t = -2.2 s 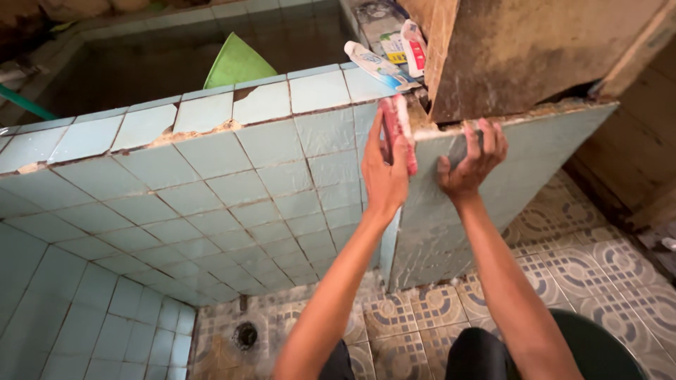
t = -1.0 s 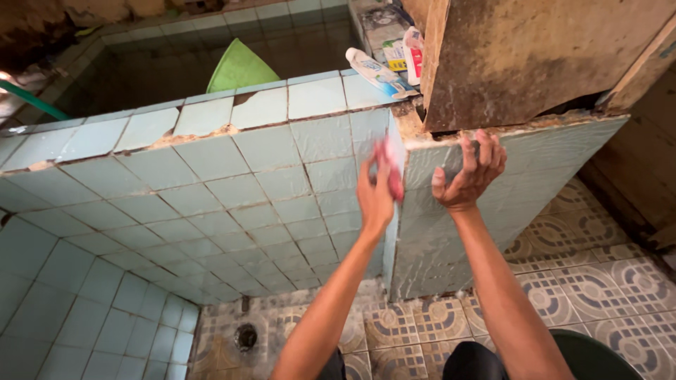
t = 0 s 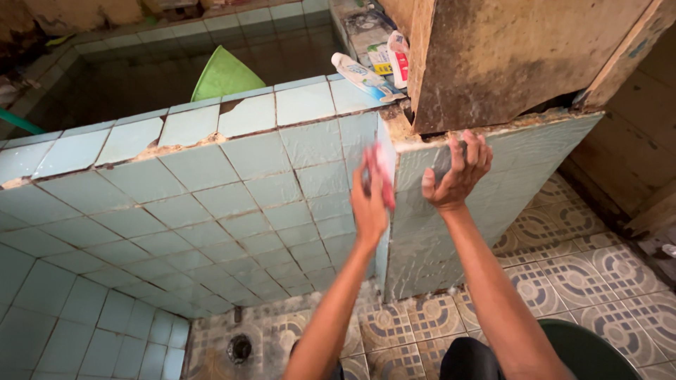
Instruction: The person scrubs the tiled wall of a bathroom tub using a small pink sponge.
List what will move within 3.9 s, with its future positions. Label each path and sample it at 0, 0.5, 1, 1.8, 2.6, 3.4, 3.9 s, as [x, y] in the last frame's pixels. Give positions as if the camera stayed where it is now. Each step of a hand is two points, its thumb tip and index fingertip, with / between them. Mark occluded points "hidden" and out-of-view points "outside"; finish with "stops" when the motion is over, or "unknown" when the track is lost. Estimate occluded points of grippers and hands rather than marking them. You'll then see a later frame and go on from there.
small pink sponge: [382, 176] [385, 164] [417, 212] [418, 203] [403, 251] [430, 197] [504, 274]
left hand: [377, 174]/[370, 161] [389, 175]/[368, 150] [395, 215]/[418, 195] [396, 216]/[412, 196] [391, 263]/[397, 254] [406, 215]/[425, 195] [481, 278]/[497, 261]
right hand: [428, 168]/[455, 141] [430, 170]/[454, 142] [488, 187]/[485, 160] [427, 226]/[432, 197] [412, 260]/[412, 247] [436, 211]/[445, 189] [504, 290]/[520, 265]

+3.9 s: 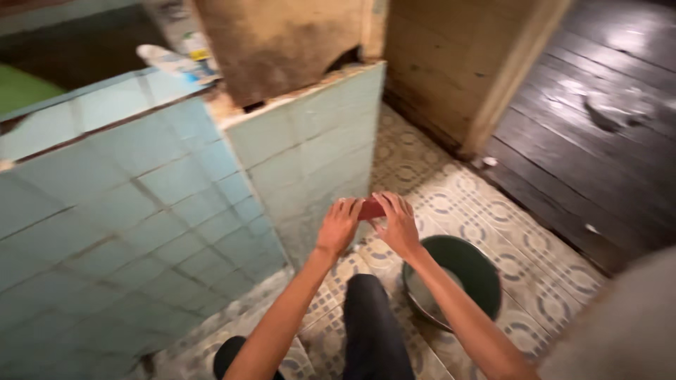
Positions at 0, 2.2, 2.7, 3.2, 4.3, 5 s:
small pink sponge: [369, 209] [438, 279] [445, 225] [364, 175] [376, 176] [368, 143]
left hand: [354, 219]/[361, 201] [414, 294]/[393, 256] [400, 195]/[393, 164] [331, 119]/[317, 84] [329, 107]/[311, 91] [327, 108]/[312, 89]
right hand: [372, 222]/[376, 197] [421, 272]/[435, 269] [434, 230]/[447, 224] [352, 181]/[366, 173] [363, 180]/[369, 178] [360, 153]/[381, 140]

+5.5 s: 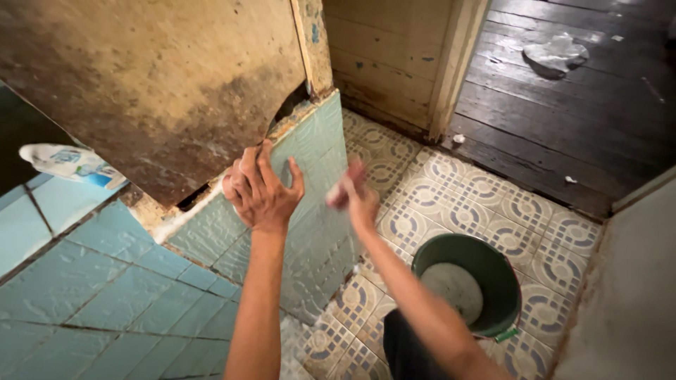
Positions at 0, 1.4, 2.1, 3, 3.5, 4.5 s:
small pink sponge: [348, 184] [290, 115] [295, 193] [274, 214] [285, 148] [292, 186]
left hand: [287, 156]/[264, 141] [286, 151]/[290, 110] [283, 223]/[284, 196] [258, 247]/[257, 228] [276, 186]/[269, 165] [284, 211]/[285, 188]
right hand: [345, 180]/[343, 188] [301, 136]/[300, 98] [298, 208]/[292, 193] [271, 232]/[264, 217] [292, 175]/[283, 152] [301, 200]/[299, 178]

